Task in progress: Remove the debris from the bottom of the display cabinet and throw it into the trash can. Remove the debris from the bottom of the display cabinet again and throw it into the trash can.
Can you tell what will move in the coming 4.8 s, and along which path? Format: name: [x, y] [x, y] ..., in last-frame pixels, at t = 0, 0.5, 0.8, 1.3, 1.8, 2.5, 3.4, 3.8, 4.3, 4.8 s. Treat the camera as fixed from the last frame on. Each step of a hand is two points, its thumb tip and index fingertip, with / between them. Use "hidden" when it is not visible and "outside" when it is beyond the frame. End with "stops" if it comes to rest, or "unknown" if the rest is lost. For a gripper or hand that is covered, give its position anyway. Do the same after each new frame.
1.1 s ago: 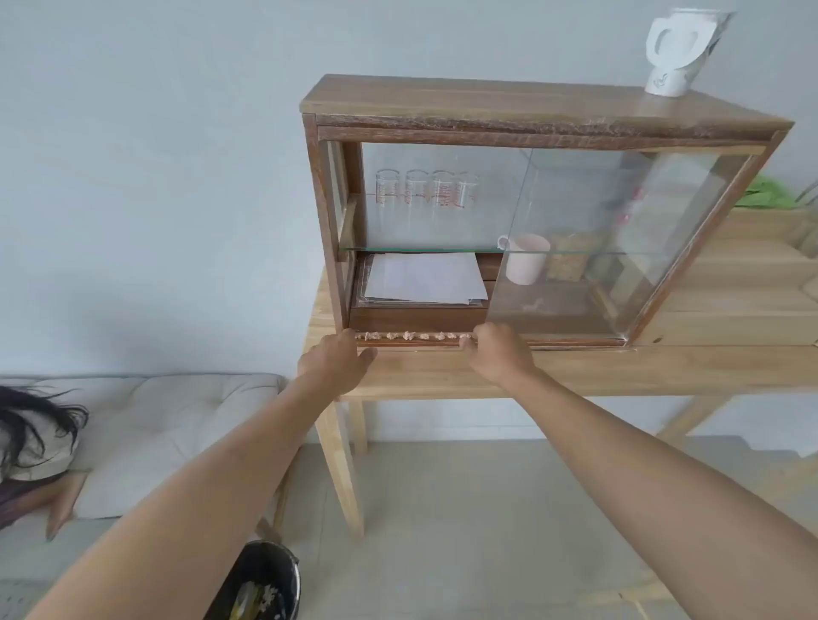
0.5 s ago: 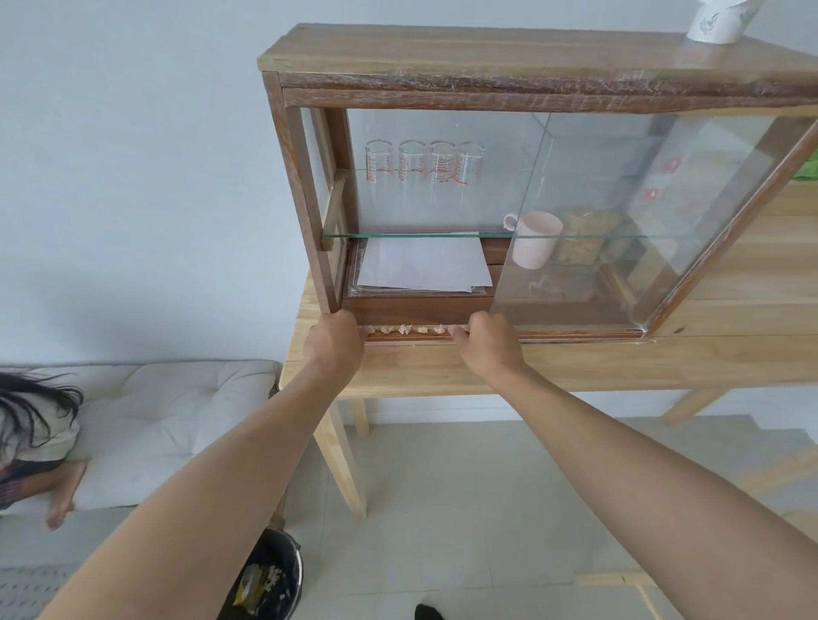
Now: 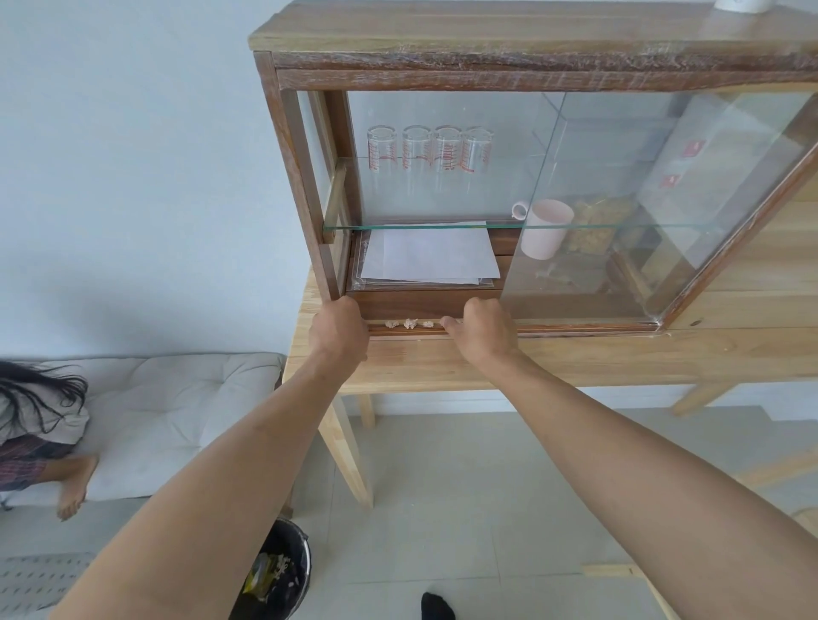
small white debris bits: [348, 341] [321, 359] [304, 370] [214, 531] [233, 593] hidden hidden hidden hidden hidden
small white debris bits: [445, 322] [449, 322] [391, 358] [233, 497] [258, 565] hidden hidden hidden hidden hidden
small white debris bits: [400, 323] [400, 323] [400, 323] [400, 323] [400, 323] [400, 323] [400, 323] [400, 323] [394, 322] [340, 348]
small white debris bits: [426, 323] [426, 323] [426, 323] [426, 323] [426, 323] [426, 323] [426, 323] [426, 323] [406, 322] [383, 340]
left hand: [347, 320]/[348, 332] [346, 330]/[354, 338] [305, 368]/[310, 380] [214, 530]/[225, 534] [230, 594]/[238, 595] [190, 599]/[168, 596] [307, 364]/[279, 336] [381, 336]/[361, 318] [391, 321]/[383, 332] [338, 350]/[335, 358]
right hand: [448, 317]/[469, 329] [457, 317]/[463, 334] [395, 357]/[398, 372] [238, 490]/[250, 502] [262, 562]/[269, 569] [229, 553]/[236, 530] [387, 353]/[385, 349] [434, 323]/[439, 337] [406, 318]/[432, 324] [384, 339]/[392, 356]

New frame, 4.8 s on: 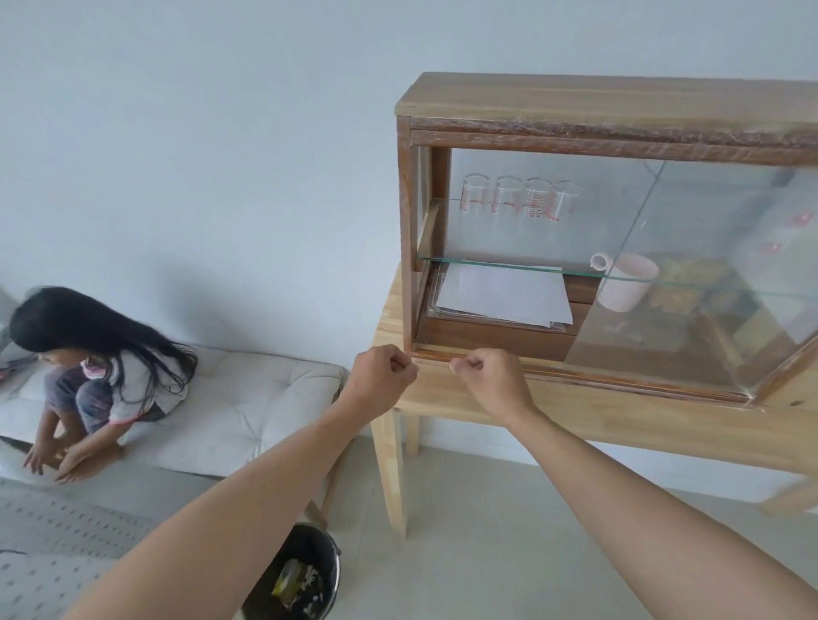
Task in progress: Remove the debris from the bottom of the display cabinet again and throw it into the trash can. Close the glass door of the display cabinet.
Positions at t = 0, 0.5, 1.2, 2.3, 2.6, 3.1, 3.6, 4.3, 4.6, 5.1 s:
small white debris bits: [412, 367] [269, 467] [273, 619] hidden hidden hidden hidden hidden hidden hidden
small white debris bits: [454, 366] [312, 497] hidden hidden hidden hidden hidden hidden hidden hidden
sliding glass door: [709, 284] [709, 284] [709, 284] [709, 284] [709, 284] [725, 293] [687, 289] [526, 269] stops
left hand: [410, 368]/[406, 375] [272, 464]/[265, 471] [273, 619]/outside [259, 464]/[244, 446] [353, 370]/[336, 343] [441, 299]/[401, 256] [440, 305]/[411, 262] [438, 308]/[409, 259] [438, 308]/[404, 252] [436, 309]/[401, 255]
right hand: [455, 365]/[460, 382] [310, 456]/[309, 470] [326, 581]/[324, 587] [345, 443]/[344, 457] [461, 369]/[457, 386] [671, 319]/[690, 286] [609, 321]/[700, 252] [651, 334]/[704, 271] [653, 340]/[730, 278] [654, 356]/[704, 271]

